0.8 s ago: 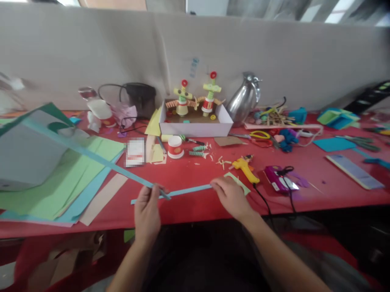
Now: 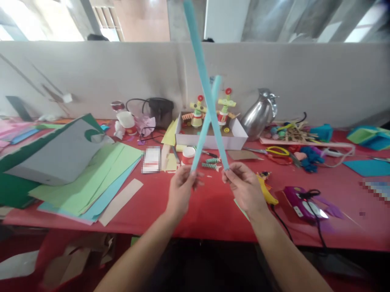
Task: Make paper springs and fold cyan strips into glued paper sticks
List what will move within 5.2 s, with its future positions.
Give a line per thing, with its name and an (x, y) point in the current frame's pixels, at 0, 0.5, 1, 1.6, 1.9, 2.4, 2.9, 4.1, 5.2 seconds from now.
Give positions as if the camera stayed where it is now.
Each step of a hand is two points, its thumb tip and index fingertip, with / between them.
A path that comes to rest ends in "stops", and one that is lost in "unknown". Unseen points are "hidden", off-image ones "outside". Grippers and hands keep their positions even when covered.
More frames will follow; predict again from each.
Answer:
cyan paper strip: (208, 93) (233, 127) (230, 128) (235, 129) (222, 127) (206, 132) (223, 132) (217, 131) (229, 133)
cyan paper strip: (206, 124) (171, 133) (163, 144) (162, 154) (160, 147) (158, 148) (153, 157) (190, 148) (192, 149)
yellow hot glue gun: (266, 190) (266, 190) (266, 190) (266, 190) (266, 190) (266, 190) (266, 190) (266, 171) (232, 193)
left hand: (196, 172)/(194, 170) (205, 163)/(205, 162) (204, 162)/(205, 157) (205, 163)/(206, 161) (207, 163)/(208, 160) (203, 161)/(205, 161) (202, 162)/(205, 160) (212, 175)/(208, 176) (210, 177)/(207, 178)
right hand: (225, 171)/(228, 169) (206, 164)/(208, 163) (204, 166)/(204, 167) (205, 166)/(206, 166) (205, 167)/(207, 164) (205, 163)/(207, 163) (214, 157)/(213, 160) (263, 182)/(264, 174) (231, 201)/(234, 209)

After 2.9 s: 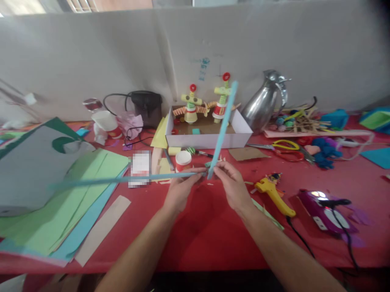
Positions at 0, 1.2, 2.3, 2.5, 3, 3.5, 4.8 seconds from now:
cyan paper strip: (222, 131) (215, 132) (229, 133) (230, 133) (237, 138) stops
cyan paper strip: (131, 179) (182, 154) (185, 154) (185, 155) (184, 149) stops
yellow hot glue gun: (273, 193) (279, 180) (240, 213) (240, 210) (239, 208) (239, 208) (248, 205)
left hand: (199, 174)/(202, 170) (212, 186)/(208, 186) (210, 188)/(206, 189) (210, 188)/(205, 189) (208, 189)/(206, 191) stops
right hand: (213, 166)/(212, 169) (277, 193)/(276, 181) (240, 225)/(242, 230) (238, 220)/(245, 234) (237, 217)/(251, 236) (238, 216)/(249, 233) (248, 214)/(265, 236)

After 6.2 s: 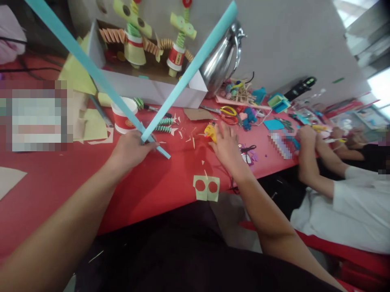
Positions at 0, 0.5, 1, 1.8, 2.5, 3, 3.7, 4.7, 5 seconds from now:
cyan paper strip: (186, 78) (177, 49) outside (186, 74) (182, 76) (178, 84) (169, 85) (162, 81) (161, 79)
cyan paper strip: (101, 79) (100, 85) (87, 79) (71, 81) (66, 81) (54, 79) (52, 85) (62, 106) (60, 109)
left hand: (157, 142)/(155, 145) (162, 142)/(159, 142) (148, 136)/(144, 134) (143, 123)/(138, 120) (145, 123)/(141, 123) (145, 122)/(140, 123) (144, 121)/(140, 123) (151, 129)/(142, 128) (150, 131)/(140, 130)

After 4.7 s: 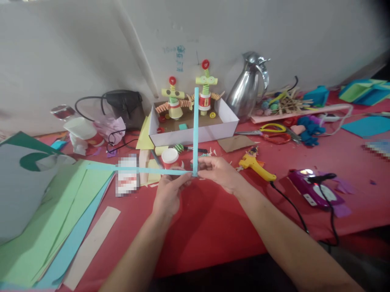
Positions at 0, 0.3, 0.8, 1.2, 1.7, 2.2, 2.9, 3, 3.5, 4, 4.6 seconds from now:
cyan paper strip: (196, 131) (195, 130) (195, 126) (192, 128) (192, 127) (193, 127) (153, 93) (96, 114) (209, 104) (192, 247) (193, 237)
cyan paper strip: (140, 170) (139, 172) (129, 175) (135, 173) (136, 172) (140, 172) (142, 174) (141, 174) (134, 173) (134, 176) (122, 178)
left hand: (192, 173)/(185, 172) (191, 174)/(184, 174) (190, 173)/(181, 173) (192, 174)/(184, 175) (190, 174)/(183, 174) (190, 175)/(182, 176) (187, 174)/(182, 175) (186, 174)/(182, 175) (187, 174)/(181, 175) (186, 173)/(180, 176) (184, 169)/(179, 171)
right hand: (198, 175)/(190, 164) (196, 176)/(190, 164) (194, 174)/(190, 169) (195, 175)/(192, 172) (194, 175)/(190, 171) (192, 176)/(191, 168) (192, 177)/(188, 173) (192, 177)/(187, 173) (190, 178)/(188, 172) (191, 176)/(186, 173) (185, 175)/(187, 166)

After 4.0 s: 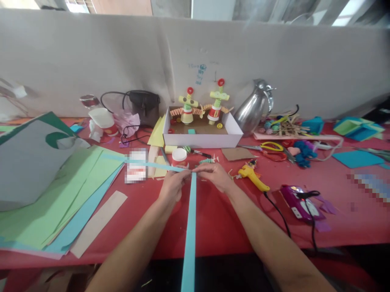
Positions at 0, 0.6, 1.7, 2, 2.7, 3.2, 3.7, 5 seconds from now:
cyan paper strip: (191, 234) (193, 225) (205, 223) (206, 222) (198, 221) (242, 222) (227, 214) (265, 216)
cyan paper strip: (149, 165) (140, 164) (150, 172) (152, 170) (152, 168) (149, 175) (149, 177) (173, 225)
left hand: (193, 170)/(188, 172) (192, 167)/(187, 168) (192, 166)/(188, 167) (193, 167)/(188, 167) (195, 167)/(191, 169) (192, 167)/(187, 169) (193, 166)/(188, 167) (201, 177)/(199, 178)
right hand: (197, 174)/(193, 170) (192, 172)/(194, 165) (194, 169)/(194, 169) (195, 169)/(195, 170) (195, 170)/(195, 170) (195, 171)/(195, 172) (195, 169)/(193, 170) (202, 180)/(201, 183)

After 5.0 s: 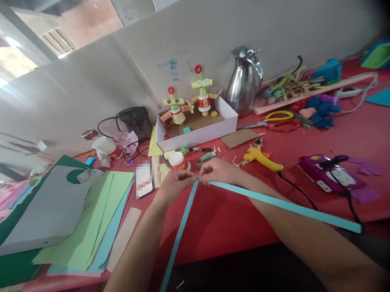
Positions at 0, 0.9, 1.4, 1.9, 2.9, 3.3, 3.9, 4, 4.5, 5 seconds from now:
cyan paper strip: (277, 204) (244, 129) (247, 125) (232, 133) (217, 135) (217, 135) (217, 138) (219, 134) (233, 106) (217, 126)
cyan paper strip: (180, 234) (231, 216) (229, 216) (227, 216) (232, 216) (296, 197) (239, 85) (202, 94) (145, 156) (134, 142)
left hand: (199, 178)/(198, 179) (197, 163)/(196, 164) (194, 162)/(195, 163) (194, 163)/(196, 165) (190, 162)/(192, 165) (192, 164)/(195, 164) (198, 167)/(198, 163) (198, 167)/(198, 164) (191, 163)/(191, 165) (195, 164)/(195, 166)
right hand: (202, 180)/(202, 183) (197, 160)/(197, 162) (196, 160)/(198, 163) (199, 156)/(202, 160) (196, 167)/(191, 164) (199, 164)/(196, 165) (197, 164)/(199, 163) (197, 164)/(201, 162) (194, 166)/(197, 165) (194, 163)/(196, 167)

